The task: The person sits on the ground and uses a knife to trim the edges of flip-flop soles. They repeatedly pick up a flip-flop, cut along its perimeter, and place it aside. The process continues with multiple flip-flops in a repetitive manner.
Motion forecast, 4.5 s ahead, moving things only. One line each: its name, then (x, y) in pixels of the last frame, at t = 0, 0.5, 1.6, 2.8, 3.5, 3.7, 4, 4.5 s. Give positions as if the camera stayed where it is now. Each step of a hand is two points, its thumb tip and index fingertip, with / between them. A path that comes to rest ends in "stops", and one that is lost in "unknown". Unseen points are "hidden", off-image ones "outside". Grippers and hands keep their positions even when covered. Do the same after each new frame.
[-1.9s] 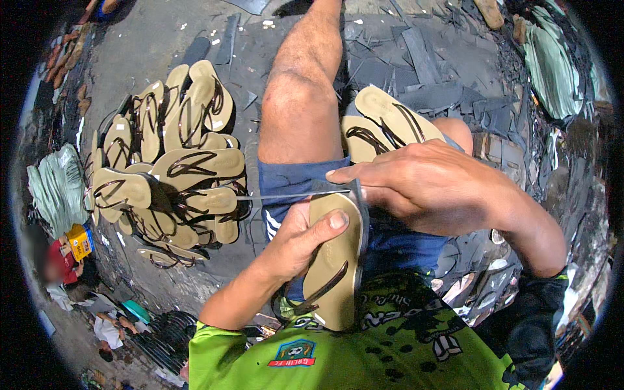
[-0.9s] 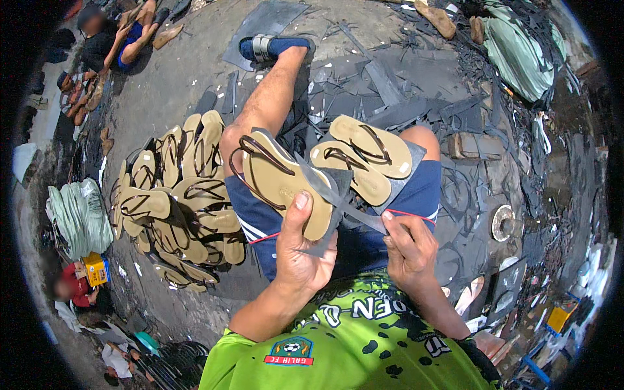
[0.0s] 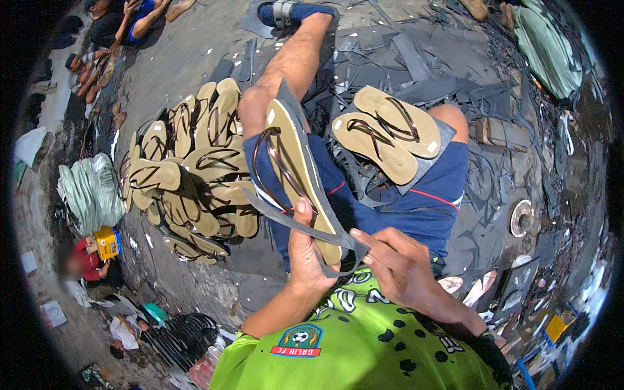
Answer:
long curved knife: (317, 234) (331, 195) (362, 107) (352, 196) (333, 127) (352, 111) (343, 252) (323, 292)
tan flip-flop with brown straps: (297, 180) (306, 183) (318, 207) (307, 194) (336, 201) (317, 202) (301, 270) (309, 310)
left hand: (291, 201)/(316, 207) (299, 205)/(322, 209) (295, 217)/(300, 183) (318, 180)/(328, 169) (347, 206)/(356, 185) (329, 191)/(335, 168) (320, 271)/(328, 242) (332, 320)/(342, 297)
right hand: (368, 261)/(358, 232) (364, 228)/(354, 194) (346, 197)/(357, 187) (393, 227)/(379, 193) (369, 151)/(358, 136) (393, 164)/(380, 144) (393, 268)/(379, 238) (387, 307)/(366, 280)

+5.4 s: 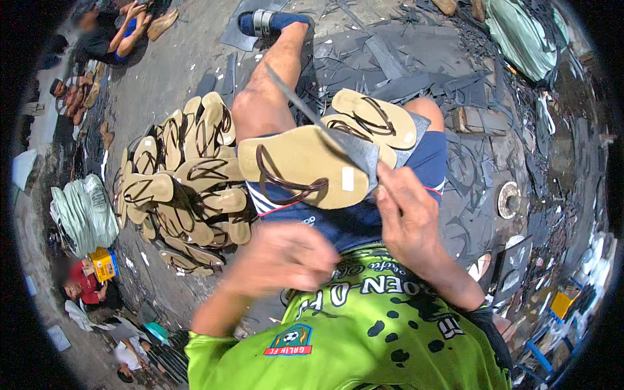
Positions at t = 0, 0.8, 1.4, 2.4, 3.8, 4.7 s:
long curved knife: (331, 136) (347, 165) (326, 123) (431, 96) (347, 207) hidden
tan flip-flop with brown straps: (302, 169) (305, 161) (316, 187) (148, 199) stops
tan flip-flop with brown straps: (356, 135) (356, 135) (356, 135) (317, 143) (274, 208) (285, 205)
tan flip-flop with brown straps: (375, 118) (375, 118) (375, 118) (370, 119) (302, 154) (318, 153)
left hand: (282, 233)/(291, 197) (324, 183)/(337, 170) (338, 231)/(333, 208) (345, 161)/(341, 144) (262, 195)/(281, 185) (284, 196)/(299, 185)
right hand: (376, 201)/(374, 174) (382, 207)/(375, 173) (359, 162)/(350, 128) (417, 125)/(414, 123) (373, 246)/(366, 227) (322, 220)/(309, 194)

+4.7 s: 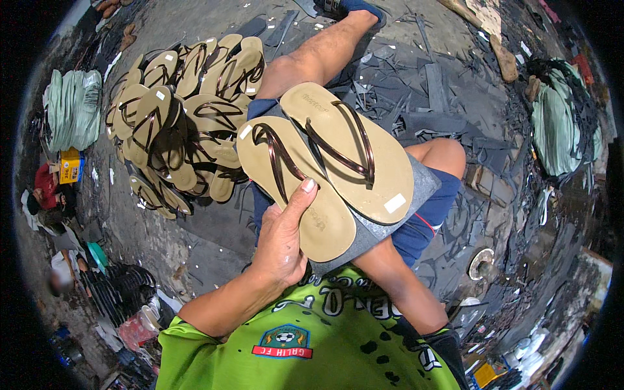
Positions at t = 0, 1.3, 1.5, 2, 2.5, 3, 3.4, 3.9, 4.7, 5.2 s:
long curved knife: hidden (348, 126) (317, 142) (338, 156) (356, 233) (383, 216) (403, 156) (385, 200) (399, 201) (407, 211)
tan flip-flop with brown straps: (295, 188) (289, 220) (317, 215) (291, 201) (226, 148) (251, 156) (255, 165) (266, 148) (258, 137) (249, 129)
tan flip-flop with brown straps: (349, 151) (376, 137) stops
left hand: (312, 183)/(326, 176) (296, 258)/(309, 225) (316, 255)/(320, 211) (271, 249)/(304, 217) (247, 226)/(253, 178) (268, 233)/(262, 181) (253, 231)/(265, 192) (270, 228)/(268, 176) (260, 213)/(262, 163) (252, 190)/(254, 149)
right hand: (329, 220)/(328, 189) (321, 198)/(318, 195) (317, 219)/(338, 220) (363, 236)/(363, 190) (405, 273)/(382, 241) (454, 244)/(420, 214) (449, 221)/(443, 178) (431, 253)/(416, 214) (440, 235)/(411, 201) (453, 245)/(430, 217)

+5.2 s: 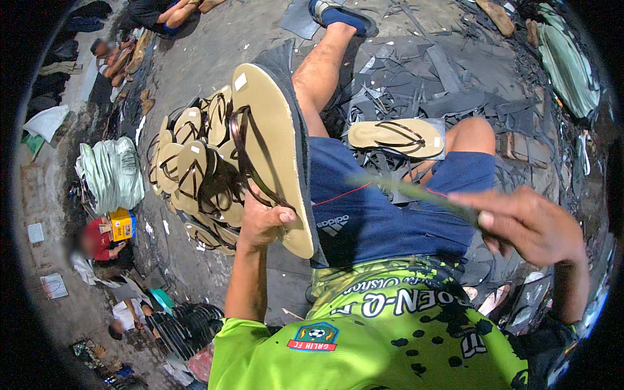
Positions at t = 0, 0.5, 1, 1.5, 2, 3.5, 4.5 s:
long curved knife: (434, 199) (395, 130) (376, 213) (387, 225) (371, 191) (444, 145) (388, 182)
tan flip-flop with brown straps: (273, 161) (349, 196) (346, 233) (334, 232) (347, 214) (247, 105) (333, 158)
left hand: (294, 212)/(289, 176) (298, 189)/(332, 167) (308, 184)/(326, 177) (306, 179)/(329, 173) (339, 173)/(349, 163) (251, 161)/(253, 145) (337, 192)/(350, 173)
right hand: (485, 222)/(459, 199) (386, 198)/(384, 185) (374, 250)/(382, 242) (414, 254)/(406, 227) (413, 223)/(402, 190) (450, 191)/(440, 164) (417, 223)/(415, 188)

